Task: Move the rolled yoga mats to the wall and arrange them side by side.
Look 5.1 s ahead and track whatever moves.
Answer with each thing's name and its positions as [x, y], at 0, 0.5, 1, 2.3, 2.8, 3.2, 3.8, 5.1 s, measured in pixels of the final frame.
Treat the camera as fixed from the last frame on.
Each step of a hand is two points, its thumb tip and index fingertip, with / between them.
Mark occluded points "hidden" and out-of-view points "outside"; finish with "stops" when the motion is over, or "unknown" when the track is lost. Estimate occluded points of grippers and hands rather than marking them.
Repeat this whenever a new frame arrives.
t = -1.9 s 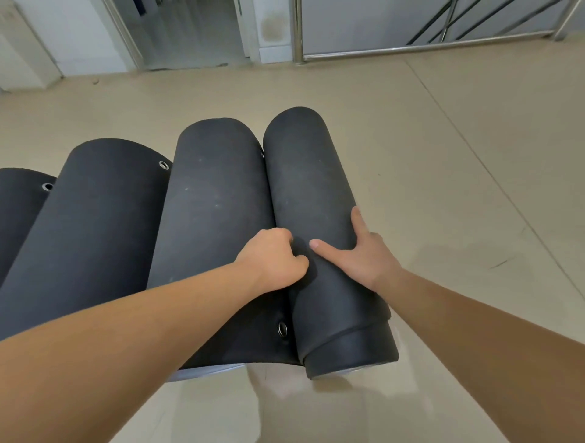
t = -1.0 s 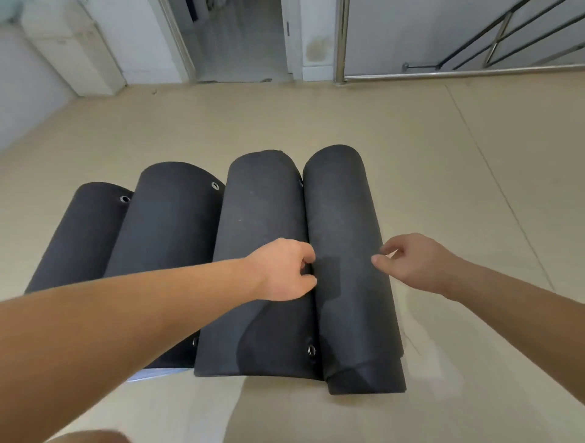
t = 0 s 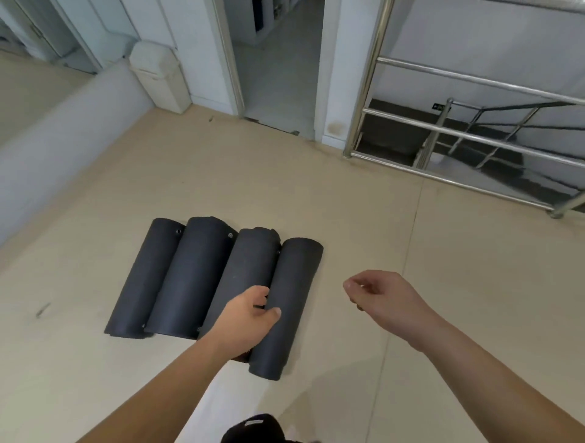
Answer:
black rolled yoga mat: [144, 278] [144, 278] [144, 278] [144, 278] [144, 278] [149, 275] [139, 255] [135, 194]
left hand: [277, 306]/[267, 284] [295, 201]/[278, 197] [280, 111]/[266, 117] [128, 124]/[126, 134] [164, 204]/[155, 226] [168, 217]/[155, 230] [152, 220]/[147, 231] [165, 205]/[147, 205]
right hand: [348, 283]/[347, 295] [338, 153]/[337, 159] [301, 57]/[301, 62] [106, 91]/[109, 97] [147, 184]/[142, 190] [161, 216]/[147, 224] [156, 206]/[143, 211] [156, 192]/[137, 197]

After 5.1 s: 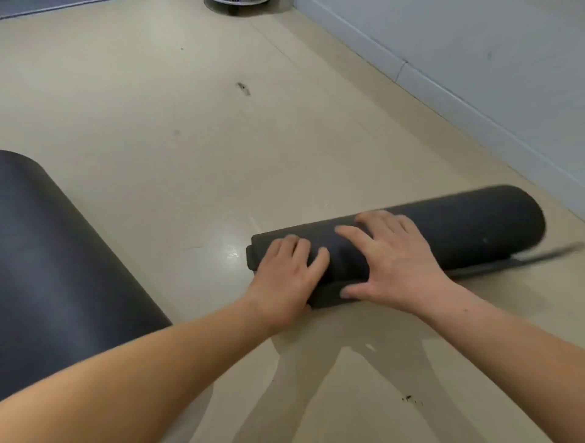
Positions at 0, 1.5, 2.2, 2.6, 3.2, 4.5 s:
black rolled yoga mat: [402, 242] [419, 313] [550, 331] outside outside outside
left hand: [300, 304]/[315, 252] [311, 348]/[316, 275] [412, 303]/[450, 256] [555, 342]/outside outside outside
right hand: [338, 295]/[338, 227] [376, 334]/[359, 248] [494, 350]/[513, 267] [580, 353]/outside outside outside

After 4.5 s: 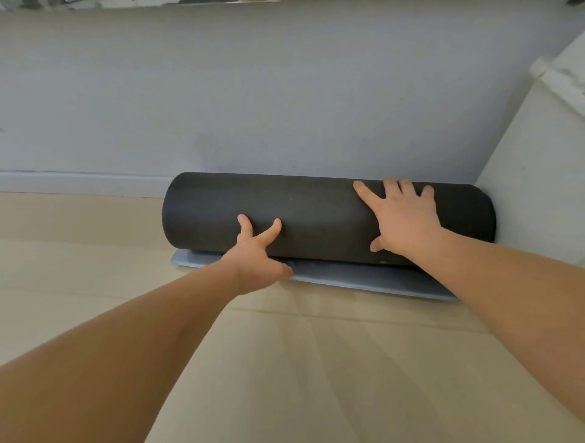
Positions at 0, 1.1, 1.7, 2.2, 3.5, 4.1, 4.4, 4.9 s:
black rolled yoga mat: [327, 221] [327, 227] [328, 228] [330, 209] outside hidden hidden hidden
left hand: [289, 268]/[278, 219] [265, 291]/[276, 233] [279, 285]/[284, 228] [273, 254]/[288, 201] outside unknown
right hand: [366, 250]/[356, 173] [339, 256]/[346, 215] [353, 269]/[355, 189] [369, 244]/[359, 171] outside unknown

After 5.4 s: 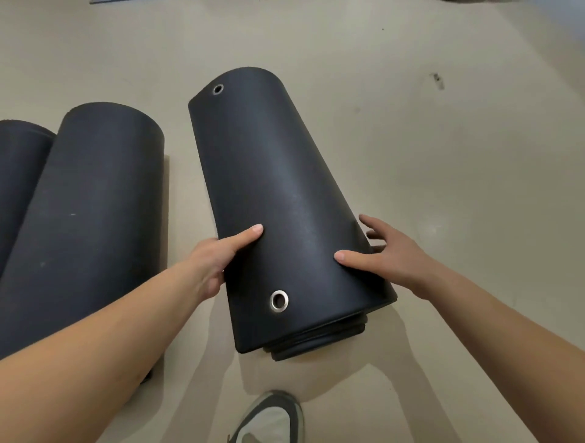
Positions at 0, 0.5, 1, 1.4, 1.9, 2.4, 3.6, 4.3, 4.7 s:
black rolled yoga mat: [282, 208] [339, 186] [341, 187] [369, 189] [467, 255] [467, 283] [457, 308] [466, 281] [462, 224]
left hand: [265, 227]/[250, 236] [345, 185]/[344, 180] [348, 209]/[310, 224] [379, 205]/[343, 208] [373, 256]/[425, 209] [394, 266]/[411, 196] [366, 284]/[372, 198] [401, 228]/[392, 207] [467, 228]/[438, 232]
right hand: [336, 257]/[357, 213] [367, 251]/[378, 200] [362, 268]/[375, 203] [377, 265]/[402, 208] [447, 274]/[468, 201] [419, 317]/[444, 229] [422, 344]/[435, 238] [466, 301]/[515, 211] [480, 261]/[511, 178]

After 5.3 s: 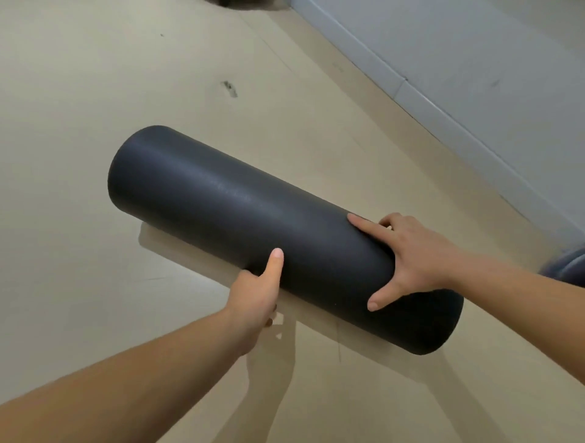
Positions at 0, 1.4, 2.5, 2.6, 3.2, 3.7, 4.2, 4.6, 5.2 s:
black rolled yoga mat: [283, 237] [396, 184] [443, 172] [441, 153] [441, 153] hidden hidden hidden hidden
left hand: [278, 249]/[267, 271] [557, 221]/[496, 216] [529, 227]/[493, 232] [507, 234]/[480, 239] [251, 188]/[252, 204] outside outside outside outside
right hand: [366, 304]/[350, 213] [572, 261]/[567, 200] [574, 247]/outside [545, 251]/[548, 209] [297, 252]/[305, 240] outside outside outside outside

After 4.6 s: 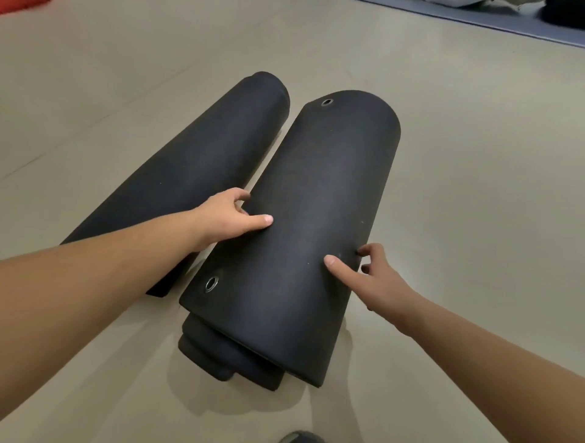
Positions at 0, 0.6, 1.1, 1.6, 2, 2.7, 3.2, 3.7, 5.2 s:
black rolled yoga mat: [306, 228] [395, 269] [459, 304] [494, 323] [502, 306] [512, 293] [562, 316] [569, 338] outside
left hand: [274, 217]/[252, 200] [350, 256]/[336, 252] [457, 300]/[448, 278] outside/[436, 358] [478, 427]/[455, 323] [498, 348]/[422, 274] [532, 359]/[464, 304] [466, 378]/[486, 282] [527, 362]/[579, 291]
right hand: [329, 258]/[354, 249] [389, 276]/[419, 252] [454, 264]/[484, 284] [465, 329]/[487, 323] [485, 324]/[484, 329] [517, 343]/[536, 369] [562, 346]/[547, 369] [525, 339]/[526, 323] outside

